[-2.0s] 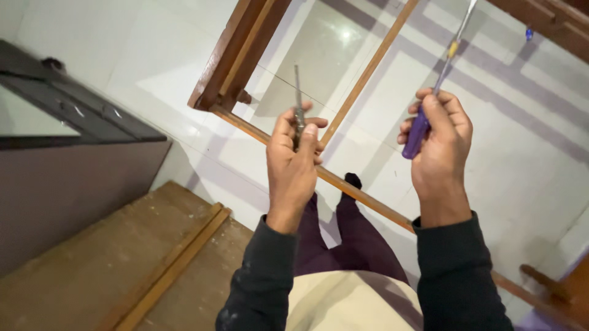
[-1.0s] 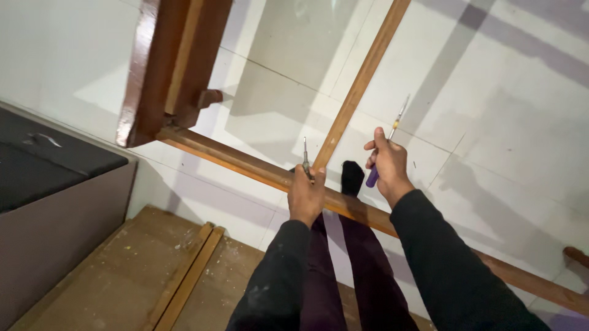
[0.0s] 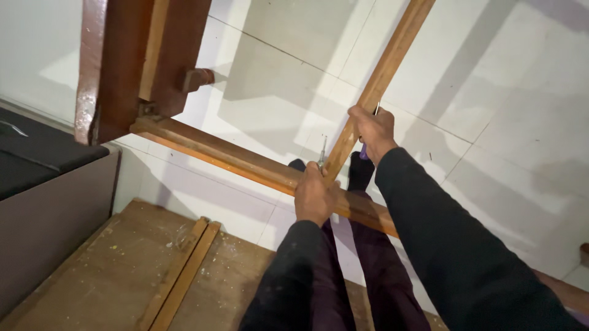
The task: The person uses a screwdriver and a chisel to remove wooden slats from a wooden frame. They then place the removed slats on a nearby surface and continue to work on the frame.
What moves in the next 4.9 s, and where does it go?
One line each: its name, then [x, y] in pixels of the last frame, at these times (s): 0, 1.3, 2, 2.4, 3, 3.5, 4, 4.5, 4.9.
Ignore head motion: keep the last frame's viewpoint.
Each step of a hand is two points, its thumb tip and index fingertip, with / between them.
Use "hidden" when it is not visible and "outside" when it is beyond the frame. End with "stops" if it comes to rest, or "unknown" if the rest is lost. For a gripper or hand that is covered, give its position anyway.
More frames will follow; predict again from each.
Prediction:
purple-handled screwdriver: [368, 140] [571, 126] outside hidden hidden outside outside outside outside
small clear-handled tester screwdriver: [322, 158] outside hidden hidden hidden hidden hidden outside outside
wooden slat: [385, 72] outside hidden hidden hidden hidden outside outside outside
left hand: [338, 182]/[322, 173] outside unknown
right hand: [350, 109]/[355, 116] [575, 74]/[496, 102] unknown

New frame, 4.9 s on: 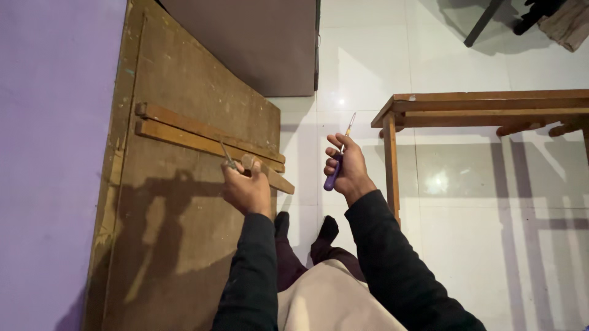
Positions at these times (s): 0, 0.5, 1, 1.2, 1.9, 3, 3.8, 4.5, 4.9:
purple-handled screwdriver: [340, 154] [314, 151] [282, 154] [270, 156] [254, 158] [272, 109] [470, 175] outside outside
small clear-handled tester screwdriver: [228, 158] [197, 160] [170, 151] [166, 145] [152, 147] [218, 83] [432, 141] outside outside
wooden slat: [270, 177] [249, 176] [235, 168] [229, 166] [221, 168] [207, 167] stops
left hand: [259, 163]/[241, 171] [220, 160]/[207, 170] [196, 154]/[182, 160] [185, 150]/[170, 151] [167, 157]/[148, 155] [223, 95]/[236, 95] [430, 161]/[439, 121] outside outside
right hand: [339, 136]/[331, 139] [313, 133]/[306, 136] [277, 137]/[273, 141] [264, 141]/[260, 144] [246, 145]/[243, 148] [272, 106]/[263, 102] [472, 173]/[460, 164] outside outside

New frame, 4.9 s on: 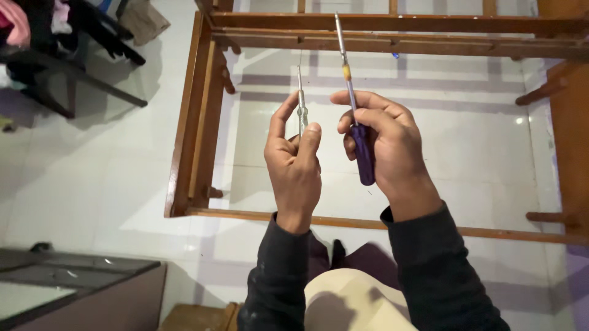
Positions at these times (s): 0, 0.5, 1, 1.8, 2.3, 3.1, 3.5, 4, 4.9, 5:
purple-handled screwdriver: [353, 106] [362, 65] [359, 12] outside outside outside outside outside outside outside
small clear-handled tester screwdriver: [302, 109] [300, 77] [272, 51] outside outside outside outside outside hidden hidden
left hand: [314, 127]/[300, 95] [306, 97]/[300, 67] [285, 64]/[287, 37] outside outside outside outside outside outside outside
right hand: [361, 112]/[336, 98] [368, 59]/[346, 47] [361, 2]/outside outside outside outside outside outside outside outside

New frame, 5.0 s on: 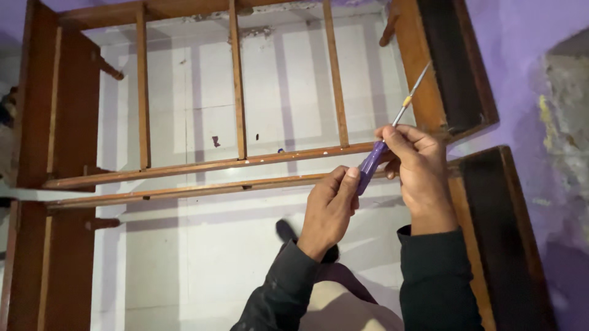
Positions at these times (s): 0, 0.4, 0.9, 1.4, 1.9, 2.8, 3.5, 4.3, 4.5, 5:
purple-handled screwdriver: [392, 129] [390, 79] [371, 44] [353, 52] [339, 82] [336, 112] [331, 104] [337, 70] [357, 59] [366, 76]
small clear-handled tester screwdriver: hidden hidden hidden hidden [337, 84] [335, 118] [337, 101] [342, 69] [346, 72] [356, 79]
wooden slat: [335, 70] [335, 70] [335, 70] [335, 70] [335, 70] [342, 105] [345, 73] [344, 96] [350, 106] [353, 119]
left hand: [355, 167]/[360, 191] [381, 119]/[367, 139] [368, 80]/[357, 93] [361, 77]/[355, 88] [353, 98]/[352, 99] [343, 120]/[340, 126] [341, 110]/[340, 119] [373, 82]/[354, 83] [384, 90]/[360, 83] [371, 101]/[353, 97]
right hand: [388, 129]/[379, 134] [386, 82]/[378, 90] [364, 53]/[361, 55] [361, 46]/[353, 50] [372, 64]/[367, 70] [340, 144]/[350, 137] [350, 127]/[355, 123] [352, 92]/[350, 100] [353, 79]/[360, 88] [354, 108]/[349, 113]

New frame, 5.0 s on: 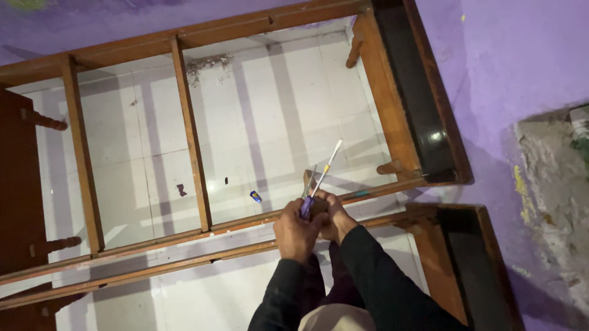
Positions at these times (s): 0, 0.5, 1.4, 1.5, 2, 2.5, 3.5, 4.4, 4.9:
purple-handled screwdriver: [319, 182] [307, 158] [309, 136] [309, 132] [284, 135] [223, 143] [136, 114] [23, 130] [101, 176]
small clear-handled tester screwdriver: [308, 186] [298, 167] [302, 146] [302, 144] [269, 144] [221, 144] hidden hidden [94, 148]
wooden slat: [316, 198] [311, 183] [319, 164] [319, 160] [303, 160] [252, 147] [44, 147] [134, 153] [101, 193]
left hand: [327, 215]/[307, 208] [319, 187]/[306, 189] [324, 166]/[309, 170] [324, 163]/[308, 166] [274, 150]/[271, 169] [236, 176]/[232, 166] [175, 144]/[186, 141] outside/[59, 110] [92, 181]/[134, 143]
right hand: [314, 191]/[309, 200] [327, 180]/[325, 171] [315, 176]/[319, 156] [314, 173]/[319, 154] [287, 167]/[309, 147] [229, 137]/[257, 113] [34, 183]/[45, 54] [276, 178]/[275, 143] [234, 188]/[204, 139]

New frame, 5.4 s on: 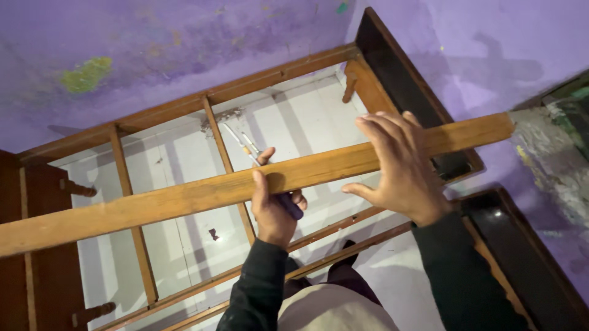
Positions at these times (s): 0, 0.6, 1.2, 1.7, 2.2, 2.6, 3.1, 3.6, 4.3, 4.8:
purple-handled screwdriver: [263, 172] [254, 170] [285, 177] [306, 121] [246, 149] [235, 213] [226, 263] [220, 295] [218, 283] [203, 278]
small clear-handled tester screwdriver: [256, 152] [246, 150] [254, 172] [264, 180] [230, 191] [203, 199] [169, 209] [170, 219] [135, 289] [143, 304]
wooden slat: [271, 179] [257, 190] [266, 202] [259, 209] [198, 167] [174, 161] [242, 194] [224, 232] [116, 290] [128, 263]
left hand: [252, 169]/[272, 149] [254, 180]/[265, 151] [288, 197]/[263, 171] [302, 202]/[288, 172] [299, 195]/[295, 186] [269, 220]/[242, 198] [193, 257]/[185, 226] [199, 258]/[180, 247] [138, 315]/[139, 284] [155, 319]/[168, 313]
right hand: [344, 190]/[363, 121] [338, 163]/[344, 130] [274, 175]/[286, 171] [308, 124]/[296, 126] [204, 217]/[214, 121] [121, 217]/[163, 183] [252, 178]/[245, 155] [223, 252]/[215, 246] [239, 225]/[216, 254] [220, 212]/[200, 237]

